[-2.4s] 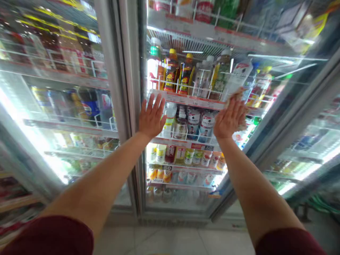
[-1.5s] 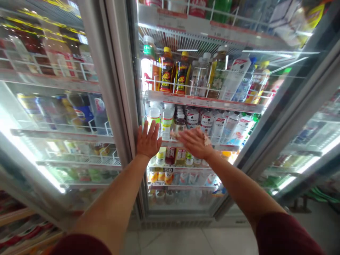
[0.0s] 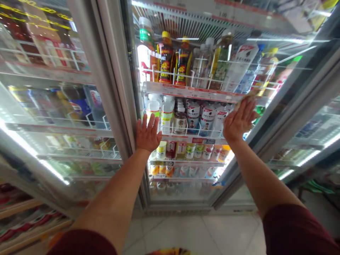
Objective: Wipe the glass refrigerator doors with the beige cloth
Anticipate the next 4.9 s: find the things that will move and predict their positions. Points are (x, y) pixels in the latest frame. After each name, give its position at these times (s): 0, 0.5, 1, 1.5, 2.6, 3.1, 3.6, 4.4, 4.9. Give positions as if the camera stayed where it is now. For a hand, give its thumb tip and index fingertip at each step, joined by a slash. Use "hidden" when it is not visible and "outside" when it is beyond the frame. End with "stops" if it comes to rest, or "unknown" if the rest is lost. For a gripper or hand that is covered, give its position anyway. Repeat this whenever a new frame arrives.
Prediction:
beige patterned cloth: (243, 110) (197, 103) (165, 116) (178, 100) (192, 106) (196, 111) (211, 114) (181, 88) (199, 111)
left hand: (161, 132)/(158, 117) (162, 132)/(158, 117) (162, 132)/(156, 116) (185, 124)/(180, 99) (198, 118)/(199, 97) (197, 119)/(205, 110) (208, 118)/(217, 115) (185, 104)/(194, 88) (195, 114)/(207, 106)
right hand: (230, 117)/(242, 103) (187, 108)/(188, 91) (172, 122)/(157, 111) (187, 111)/(177, 102) (237, 107)/(247, 90) (236, 107)/(245, 91) stops

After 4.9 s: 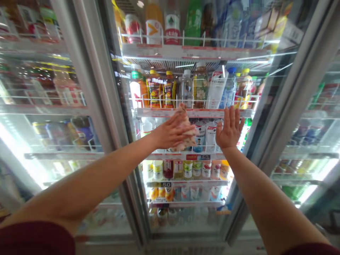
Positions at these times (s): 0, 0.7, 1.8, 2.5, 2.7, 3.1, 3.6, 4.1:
beige patterned cloth: (184, 129) (167, 95) (163, 129) (146, 134) (147, 141) (141, 138) (142, 134) (139, 103)
left hand: (181, 132)/(191, 124) (174, 109)/(177, 94) (166, 135)/(171, 123) (154, 139)/(154, 126) (156, 146)/(152, 133) (151, 142)/(145, 130) (153, 139)/(146, 126) (153, 110)/(147, 92)

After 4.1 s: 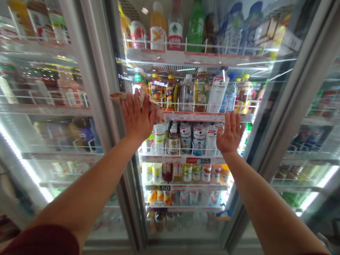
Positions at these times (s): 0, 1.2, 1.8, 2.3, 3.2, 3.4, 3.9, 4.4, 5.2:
beige patterned cloth: (141, 106) (178, 77) (175, 68) (169, 60) (149, 100) (158, 116) (146, 101) (149, 91) (169, 77)
left hand: (154, 113)/(149, 96) (180, 91)/(188, 73) (180, 80)/(184, 57) (181, 79)/(180, 51) (158, 113)/(156, 94) (161, 127)/(168, 113) (153, 116)/(155, 98) (159, 104)/(156, 84) (178, 95)/(184, 76)

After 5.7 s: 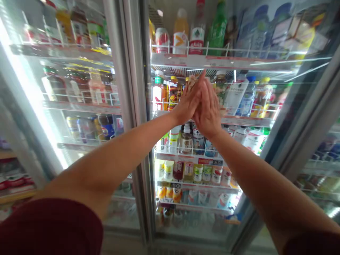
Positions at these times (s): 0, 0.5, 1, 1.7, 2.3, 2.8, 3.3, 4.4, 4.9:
beige patterned cloth: (197, 91) (220, 92) (227, 72) (272, 70) (280, 111) (277, 84) (252, 59) (233, 95) (239, 63)
left hand: (198, 92)/(205, 69) (175, 98)/(177, 77) (175, 101)/(175, 76) (176, 110)/(177, 78) (179, 111)/(177, 79) (177, 102)/(177, 78) (178, 101)/(177, 78) stops
right hand: (197, 110)/(200, 87) (207, 98)/(203, 84) (212, 81)/(219, 61) (253, 78)/(276, 64) (262, 119)/(277, 105) (263, 86)/(281, 76) (238, 65)/(253, 44) (226, 105)/(230, 87) (224, 70)/(232, 48)

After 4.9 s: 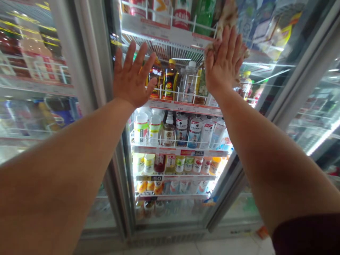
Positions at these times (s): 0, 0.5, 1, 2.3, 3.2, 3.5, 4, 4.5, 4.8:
beige patterned cloth: (227, 46) (214, 34) (213, 44) (220, 75) (231, 101) (236, 93) (228, 33) (217, 42) (208, 59)
right hand: (212, 52)/(221, 27) (195, 39)/(204, 10) (198, 55)/(205, 28) (207, 90)/(213, 68) (216, 110)/(227, 95) (221, 103)/(232, 86) (210, 24)/(229, 8) (200, 44)/(211, 24) (193, 71)/(200, 49)

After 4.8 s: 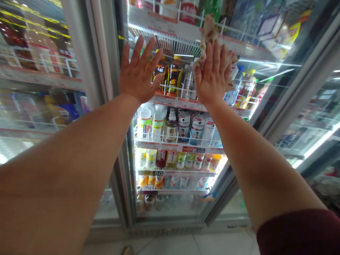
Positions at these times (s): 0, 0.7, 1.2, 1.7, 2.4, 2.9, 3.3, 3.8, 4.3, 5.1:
beige patterned cloth: (215, 55) (208, 71) (225, 22) (211, 42) (206, 26) (196, 54) (197, 83) (272, 53) (240, 38) (201, 111)
left hand: (165, 78)/(163, 50) (164, 77)/(163, 51) (157, 93)/(154, 66) (157, 94)/(154, 65) (156, 94)/(154, 65) (156, 94)/(154, 66) (155, 93)/(153, 64) (155, 93)/(154, 66) (155, 93)/(154, 66) (158, 95)/(150, 67)
right hand: (199, 67)/(207, 45) (196, 86)/(196, 64) (205, 31)/outside (196, 55)/(203, 27) (187, 38)/(196, 7) (179, 67)/(183, 38) (187, 99)/(181, 81) (256, 55)/(277, 39) (221, 48)/(239, 24) (189, 121)/(186, 105)

